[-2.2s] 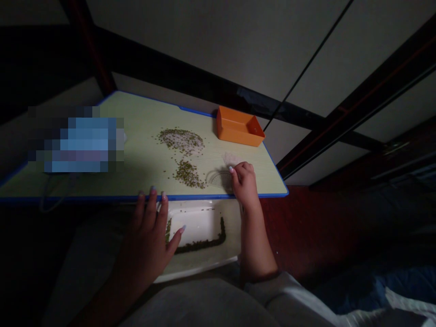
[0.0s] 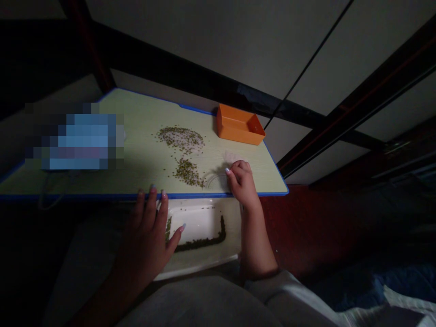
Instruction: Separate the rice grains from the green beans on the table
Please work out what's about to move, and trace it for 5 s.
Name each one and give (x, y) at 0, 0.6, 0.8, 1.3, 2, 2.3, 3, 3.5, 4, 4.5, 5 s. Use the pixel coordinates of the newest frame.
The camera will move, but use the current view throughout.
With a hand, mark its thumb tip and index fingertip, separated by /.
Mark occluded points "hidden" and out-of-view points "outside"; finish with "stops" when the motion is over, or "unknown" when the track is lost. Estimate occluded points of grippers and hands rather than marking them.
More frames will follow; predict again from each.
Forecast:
clear plastic spoon: (216, 177) (215, 175) (216, 174) (220, 172) (219, 171) (220, 171) (220, 173) (221, 173) (217, 173) (219, 171) (219, 167)
right hand: (227, 170)/(228, 180) (226, 171)/(227, 178) (229, 170)/(228, 176) (232, 169)/(231, 174) (233, 167)/(231, 174) (233, 168)/(230, 174) (234, 168)/(230, 175) (234, 168)/(231, 175) (228, 169)/(229, 175) (230, 168)/(231, 173) (232, 165)/(231, 171)

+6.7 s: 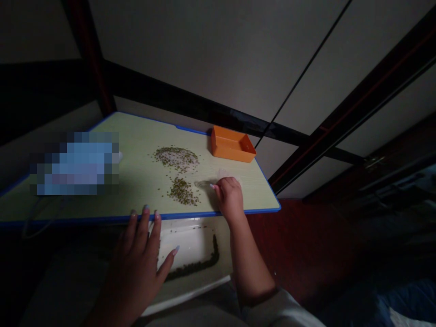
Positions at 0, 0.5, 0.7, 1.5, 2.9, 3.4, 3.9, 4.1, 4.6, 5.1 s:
clear plastic spoon: (204, 184) (196, 194) (198, 195) (202, 193) (216, 186) (219, 188) stops
right hand: (213, 185)/(214, 190) (205, 193)/(207, 199) (208, 193)/(209, 199) (212, 191)/(212, 197) (232, 185)/(227, 187) stops

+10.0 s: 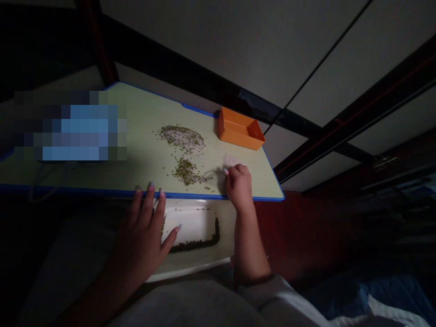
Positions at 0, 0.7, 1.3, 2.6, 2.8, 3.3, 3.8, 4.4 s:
clear plastic spoon: (215, 174) (211, 172) (211, 172) (208, 171) (207, 173) (210, 177) (207, 178) (209, 174)
right hand: (227, 172)/(224, 178) (222, 169)/(221, 176) (222, 170)/(220, 176) (216, 170)/(214, 175) (216, 171)/(214, 176) (221, 173)/(219, 179) stops

